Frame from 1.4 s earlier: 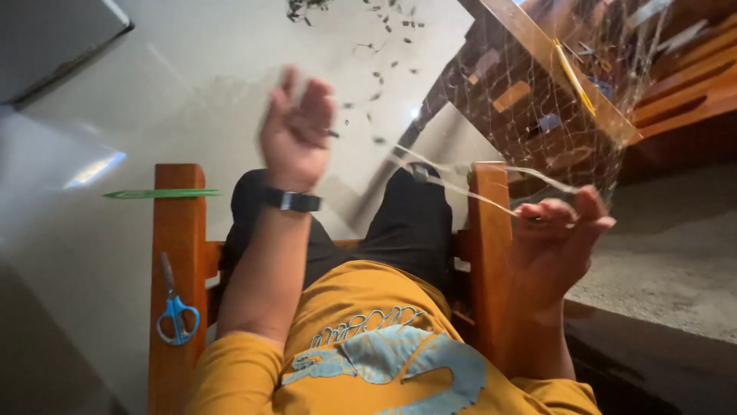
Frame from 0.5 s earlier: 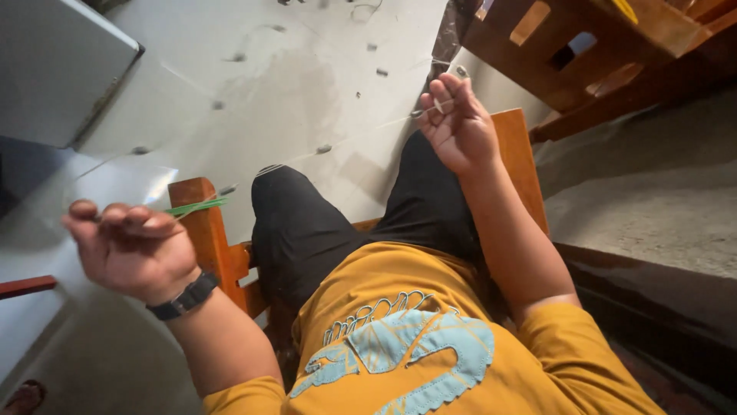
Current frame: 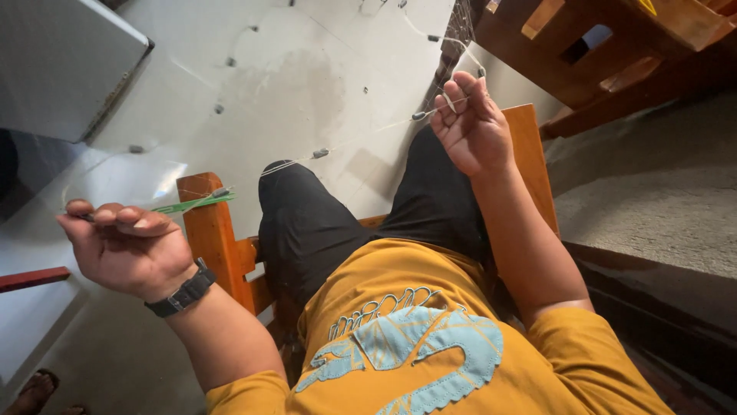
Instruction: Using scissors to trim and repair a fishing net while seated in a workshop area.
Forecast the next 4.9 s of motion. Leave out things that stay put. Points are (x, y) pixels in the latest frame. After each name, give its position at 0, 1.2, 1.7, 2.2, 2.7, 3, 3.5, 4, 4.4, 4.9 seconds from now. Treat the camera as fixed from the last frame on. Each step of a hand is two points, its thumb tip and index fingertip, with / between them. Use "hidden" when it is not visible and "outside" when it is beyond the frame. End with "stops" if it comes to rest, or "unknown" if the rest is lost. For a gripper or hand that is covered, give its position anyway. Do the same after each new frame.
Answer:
blue-handled scissors: (216, 300) (216, 300) (216, 300) (216, 300) (216, 300) (216, 300) (216, 300) (196, 259) (234, 267) (377, 70)
clear fishing net with weighted line: (397, 98) (339, 107) (361, 122) (413, 10) (434, 17) (449, 0) outside outside outside outside
left hand: (68, 222)/(83, 209) (342, 233)/(357, 220) (327, 238)/(352, 239) (332, 142)/(346, 140) (362, 110)/(375, 118) (364, 108)/(378, 123) (210, 133)/(210, 134) (211, 266)/(193, 271) (250, 273)/(240, 258) (354, 63)/(364, 16)
right hand: (481, 84)/(459, 78) (336, 83)/(318, 38) (326, 98)/(301, 74) outside outside outside outside outside outside outside

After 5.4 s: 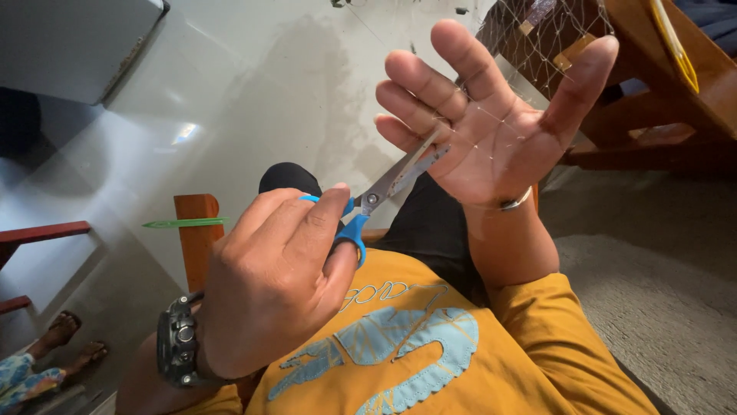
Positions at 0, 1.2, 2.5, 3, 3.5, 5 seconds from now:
right hand: (612, 50)/(441, 31) (612, 50)/(442, 33) (625, 57)/(446, 35) stops

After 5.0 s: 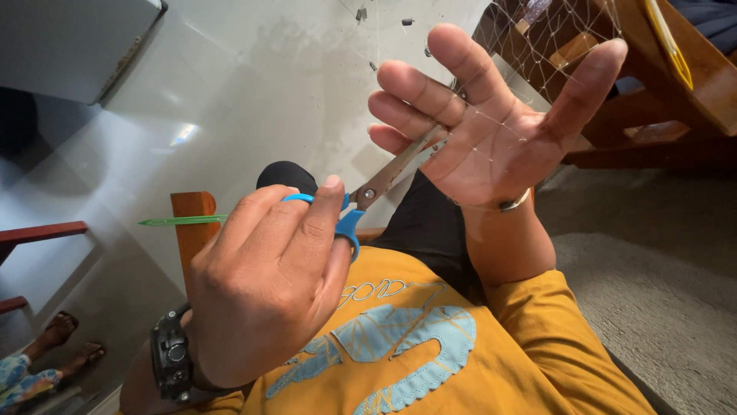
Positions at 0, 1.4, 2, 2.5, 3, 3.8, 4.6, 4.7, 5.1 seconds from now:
blue-handled scissors: (363, 199) (388, 204) (389, 236) (400, 229) (399, 227) (399, 227) (396, 225) stops
left hand: (318, 216)/(337, 183) (354, 223)/(367, 187) (380, 286)/(406, 246) (391, 278)/(414, 241) (391, 275)/(414, 239) (390, 275)/(414, 241) (385, 274)/(413, 238) (385, 273)/(413, 237) (395, 276)/(414, 232)
right hand: (618, 56)/(440, 37) (611, 58)/(433, 47) (630, 56)/(451, 39) (636, 54)/(457, 38) (640, 61)/(461, 38) (644, 69)/(464, 43) (634, 66)/(457, 45) stops

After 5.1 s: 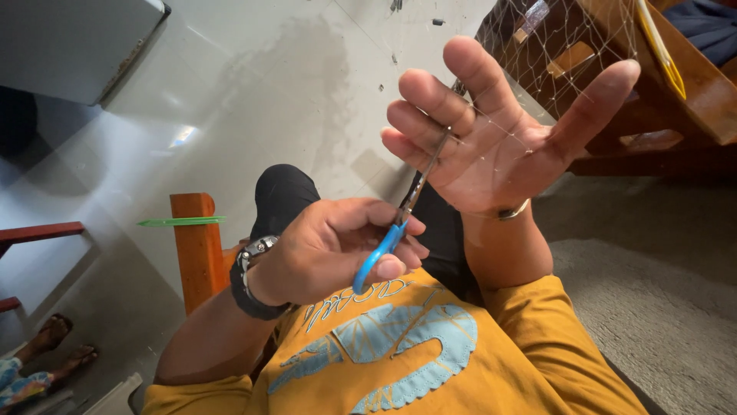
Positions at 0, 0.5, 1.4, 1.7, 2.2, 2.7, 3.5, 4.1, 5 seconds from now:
blue-handled scissors: (402, 218) (405, 218) (398, 253) (398, 247) (403, 241) (400, 237) (413, 276) (389, 235) (425, 211)
clear fishing net with weighted line: (536, 90) (538, 90) (535, 98) (536, 103) (537, 103) (538, 104) (535, 101) (527, 104) (552, 101)
left hand: (397, 272)/(416, 230) (402, 268)/(418, 230) (403, 311)/(419, 271) (396, 297)/(422, 274) (405, 293)/(427, 274) (401, 288)/(423, 269) (415, 337)/(428, 308) (394, 255)/(393, 225) (391, 216)/(406, 185)
right hand: (632, 75)/(457, 49) (639, 80)/(461, 50) (635, 103)/(439, 48) (636, 132)/(440, 50) (638, 140)/(440, 49) (639, 148)/(443, 54) (633, 122)/(446, 44) (617, 92)/(412, 54) (633, 103)/(426, 63)

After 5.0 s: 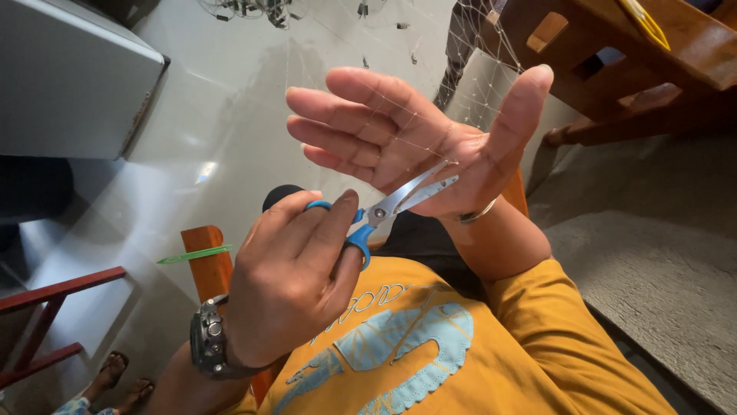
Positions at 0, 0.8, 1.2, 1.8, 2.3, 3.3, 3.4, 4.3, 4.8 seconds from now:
blue-handled scissors: (375, 218) (377, 218) (376, 217) (360, 230) (349, 232) (373, 222) (376, 221) (372, 222) (368, 220)
clear fishing net with weighted line: (466, 92) (466, 92) (465, 95) (467, 95) (471, 101) (465, 100) (465, 100) (460, 98) (452, 98)
left hand: (343, 228)/(352, 196) (342, 229)/(351, 199) (345, 229)/(351, 201) (330, 250)/(333, 210) (319, 255)/(322, 213) (343, 238)/(351, 203) (342, 232)/(352, 203) (343, 235)/(353, 207) (343, 230)/(348, 204)
right hand: (546, 80)/(340, 78) (555, 92)/(341, 81) (563, 91)/(338, 80) (565, 94)/(343, 74) (558, 115)/(342, 74) (565, 110)/(340, 83) (567, 108)/(339, 86) (557, 107)/(335, 86) (543, 99)/(333, 91)

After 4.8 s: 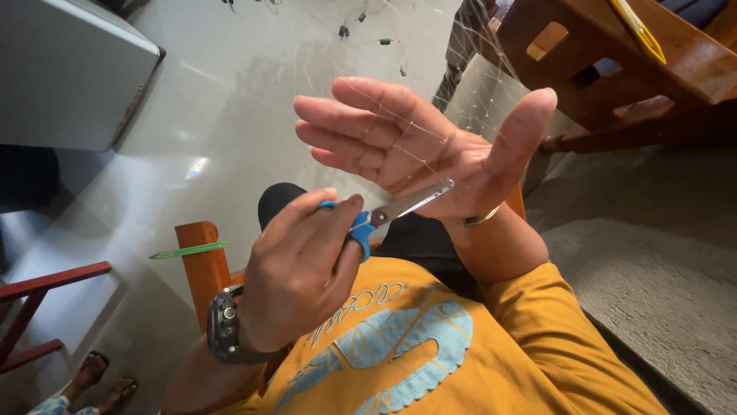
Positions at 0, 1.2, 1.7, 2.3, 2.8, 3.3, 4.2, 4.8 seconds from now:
blue-handled scissors: (375, 218) (365, 211) (380, 206) (381, 202) (373, 198) (351, 202) (302, 203) (293, 216)
clear fishing net with weighted line: (466, 98) (475, 101) (476, 101) (477, 101) (473, 99) (478, 100) (433, 144) (380, 181)
left hand: (349, 227)/(355, 201) (337, 220)/(343, 193) (352, 214)/(358, 186) (353, 211)/(362, 182) (341, 208)/(353, 167) (359, 214)/(344, 190) (311, 228)/(325, 208) (314, 232)/(311, 215)
right hand: (556, 102)/(347, 87) (571, 104)/(353, 85) (572, 112)/(354, 94) (572, 114)/(353, 90) (564, 111)/(352, 86) (572, 113)/(354, 86) (455, 215)/(409, 188) (353, 289)/(338, 265)

